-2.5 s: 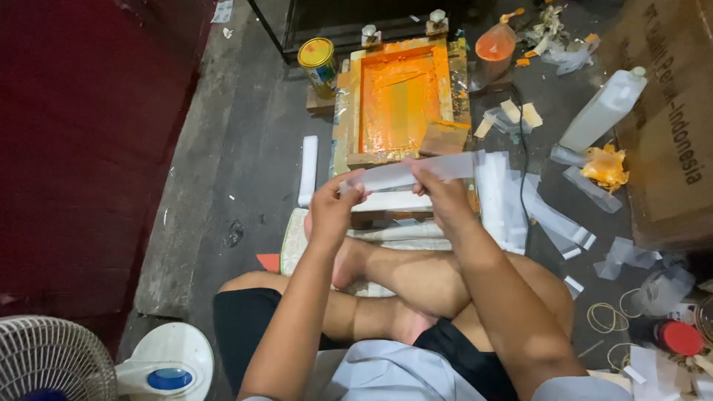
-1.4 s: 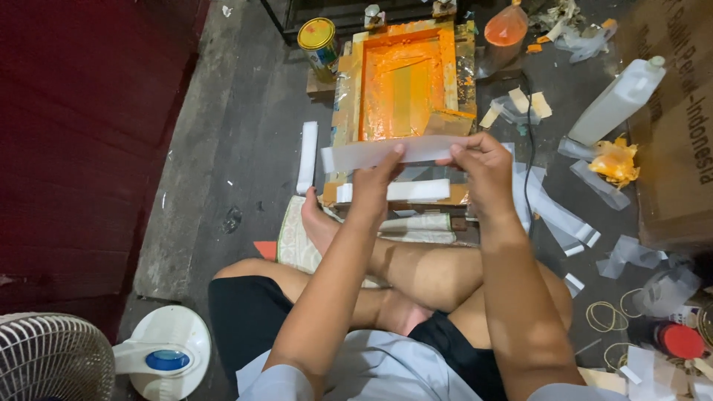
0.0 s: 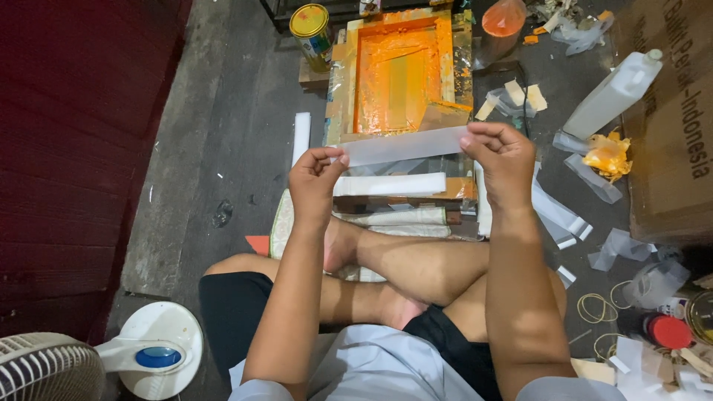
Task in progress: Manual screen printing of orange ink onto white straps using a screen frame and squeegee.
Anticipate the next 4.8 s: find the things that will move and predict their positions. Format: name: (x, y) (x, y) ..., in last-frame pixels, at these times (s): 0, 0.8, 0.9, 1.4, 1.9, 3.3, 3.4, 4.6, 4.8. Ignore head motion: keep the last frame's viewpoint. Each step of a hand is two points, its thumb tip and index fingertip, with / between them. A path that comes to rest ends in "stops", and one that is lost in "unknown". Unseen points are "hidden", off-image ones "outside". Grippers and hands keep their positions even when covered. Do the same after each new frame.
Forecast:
translucent white strap: (401, 146) (374, 160) (381, 155) (387, 145) (398, 143) (402, 166) (391, 168) (266, 132) (282, 129)
left hand: (350, 157)/(340, 148) (428, 160)/(417, 138) (427, 155)/(416, 137) (381, 143)/(372, 137) (340, 142)/(339, 136) (343, 180)/(344, 170) (331, 183)/(332, 172) (257, 179)/(257, 172) (278, 175)/(278, 168)
right hand: (461, 141)/(473, 124) (437, 154)/(448, 148) (439, 154)/(451, 147) (455, 146)/(466, 140) (465, 142)/(478, 135) (429, 154)/(430, 155) (430, 152)/(428, 158) (277, 96)/(266, 92) (282, 90)/(276, 85)

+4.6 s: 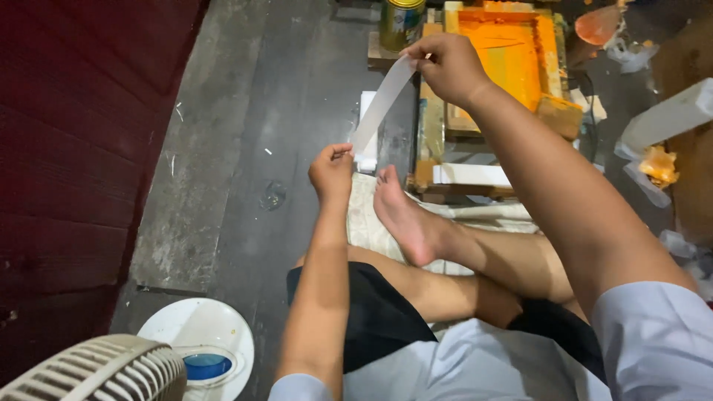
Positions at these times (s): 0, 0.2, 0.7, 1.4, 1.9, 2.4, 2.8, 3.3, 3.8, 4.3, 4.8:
translucent white strap: (380, 104) (375, 104) (369, 110) (367, 120) (367, 131) stops
translucent white strap: hidden hidden hidden hidden hidden (477, 177) (477, 177) (482, 181) (486, 179) (495, 164) (504, 143)
left hand: (348, 158)/(349, 149) (356, 156)/(356, 148) (360, 154)/(362, 150) (363, 153)/(357, 152) (365, 150)/(353, 148) (397, 164)/(396, 163) (462, 196)/(464, 166) (460, 191)/(460, 170) (469, 188)/(470, 167) (456, 172)/(459, 157) (462, 160)/(461, 148)
right hand: (418, 63)/(406, 57) (396, 58)/(388, 51) (381, 72)/(376, 72) (381, 95)/(373, 86) (441, 115)/(433, 97) (537, 181)/(535, 152) (522, 191)/(518, 169) (536, 189)/(528, 171) (536, 187)/(528, 167) (548, 169)/(542, 145) (558, 146)/(570, 119)

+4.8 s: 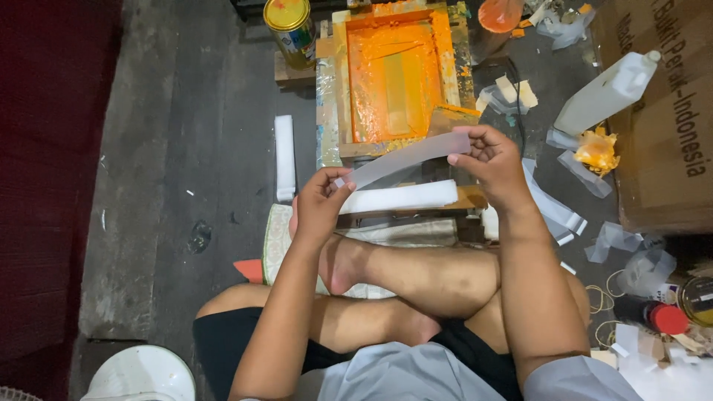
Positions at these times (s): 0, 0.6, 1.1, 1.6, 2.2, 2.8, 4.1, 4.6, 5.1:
translucent white strap: (403, 157) (458, 154) (458, 156) (415, 158) (412, 147) (422, 152) stops
left hand: (351, 186)/(349, 173) (400, 182)/(394, 165) (396, 186)/(388, 170) (362, 182)/(356, 167) (357, 165)/(350, 152) (453, 162)/(438, 134) (366, 165)/(368, 163) (365, 172)/(358, 178) (361, 173)/(359, 169)
right hand: (447, 159)/(457, 128) (427, 174)/(428, 157) (426, 170)/(425, 160) (457, 149)/(457, 144) (478, 141)/(470, 132) (462, 152)/(468, 152) (486, 142)/(489, 138) stops

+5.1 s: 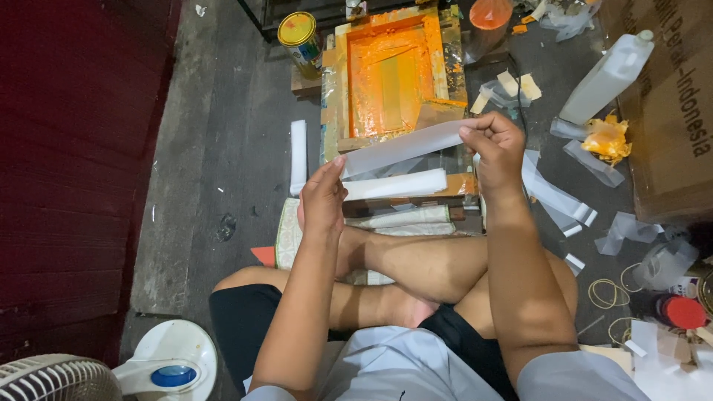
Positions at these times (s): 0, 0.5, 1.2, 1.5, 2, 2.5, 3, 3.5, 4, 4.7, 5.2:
translucent white strap: (403, 147) (403, 147) (398, 142) (402, 140) (402, 144) (396, 143) (379, 151) (379, 153) (395, 147) (415, 173) (388, 180)
left hand: (342, 162)/(344, 160) (339, 164)/(337, 157) (338, 161)/(339, 154) (339, 160)/(339, 156) (349, 163)/(337, 154) (341, 156)/(324, 141) (413, 146)/(403, 124) (423, 144)/(406, 136) (360, 151)/(354, 152) (358, 191)/(357, 185) (336, 203)/(332, 194)
right hand: (462, 128)/(464, 124) (460, 132)/(464, 125) (460, 133)/(463, 127) (465, 127)/(466, 128) (452, 132)/(464, 122) (463, 136)/(460, 122) (444, 145)/(446, 129) (439, 148)/(443, 134) (458, 141)/(460, 127) (407, 186)/(406, 181) (446, 163)/(441, 169)

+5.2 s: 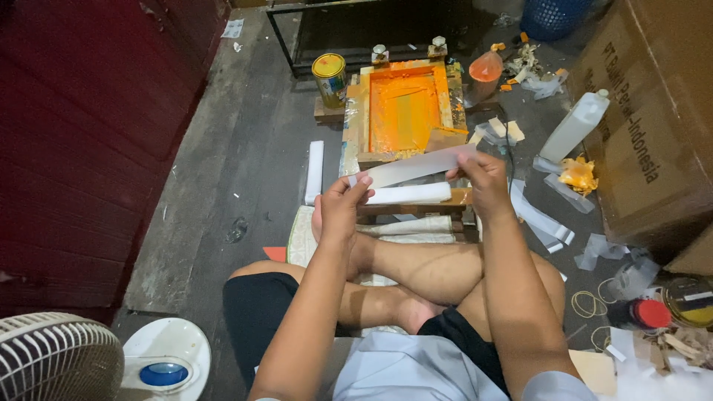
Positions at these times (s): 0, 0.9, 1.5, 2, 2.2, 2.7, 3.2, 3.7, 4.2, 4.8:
translucent white strap: (413, 167) (402, 175) (403, 181) (397, 164) (391, 163) (354, 157) (368, 173) (378, 169) (389, 165) (405, 152)
wooden squeegee: (447, 138) (447, 138) (447, 138) (447, 138) (447, 138) (441, 142) (443, 143) (444, 136) (449, 99) (447, 87)
wooden screen printing frame with orange ink: (405, 111) (405, 111) (405, 111) (405, 111) (405, 111) (405, 111) (405, 111) (408, 107) (407, 88) (404, 83)
left hand: (370, 180)/(364, 176) (349, 193)/(345, 185) (349, 205)/(345, 198) (347, 204)/(343, 202) (351, 206)/(345, 205) (349, 201)/(341, 201) (362, 209)/(356, 207) (373, 204)/(366, 202) (385, 212)/(381, 209) (401, 184)/(391, 180)
right hand: (462, 157)/(456, 163) (461, 160)/(463, 151) (460, 161)/(460, 152) (457, 165)/(449, 134) (439, 168)/(433, 133) (427, 169)/(426, 135) (435, 160)/(430, 131) (436, 152)/(434, 128) (438, 118)/(441, 99) (436, 107)/(450, 79)

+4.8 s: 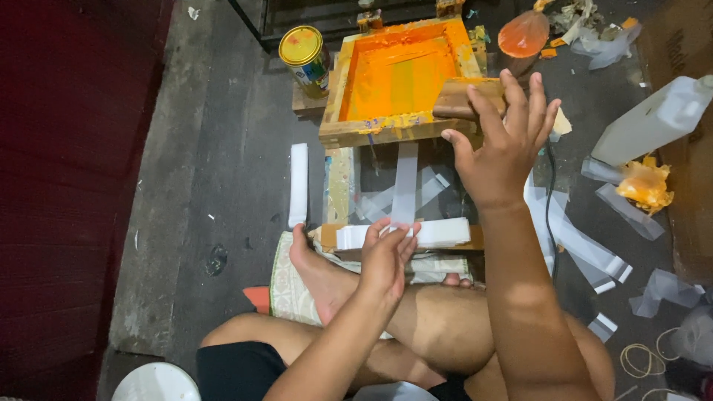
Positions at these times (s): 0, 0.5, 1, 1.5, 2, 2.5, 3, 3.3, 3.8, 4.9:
translucent white strap: (405, 185) (401, 160) (403, 158) (406, 170) hidden hidden hidden hidden hidden hidden
wooden squeegee: (465, 98) (463, 93) (470, 96) (468, 113) (453, 156) (446, 168) (431, 166) (405, 104) (388, 100) (401, 174)
wooden screen printing frame with orange ink: (403, 80) (401, 79) (404, 78) (404, 87) (404, 106) (404, 113) stops
left hand: (401, 231)/(390, 218) (403, 189)/(397, 172) (409, 178)/(398, 163) (375, 201)/(356, 176) (352, 192)/(326, 163) (345, 187)/(326, 168) stops
right hand: (448, 130)/(469, 91) (445, 126)/(466, 91) (444, 129)/(471, 92) (446, 143)/(461, 106) (444, 184)/(441, 141) (443, 195)/(436, 152) (445, 180)/(434, 167) (418, 117)/(410, 114) (397, 110)/(394, 106) (401, 190)/(401, 166)

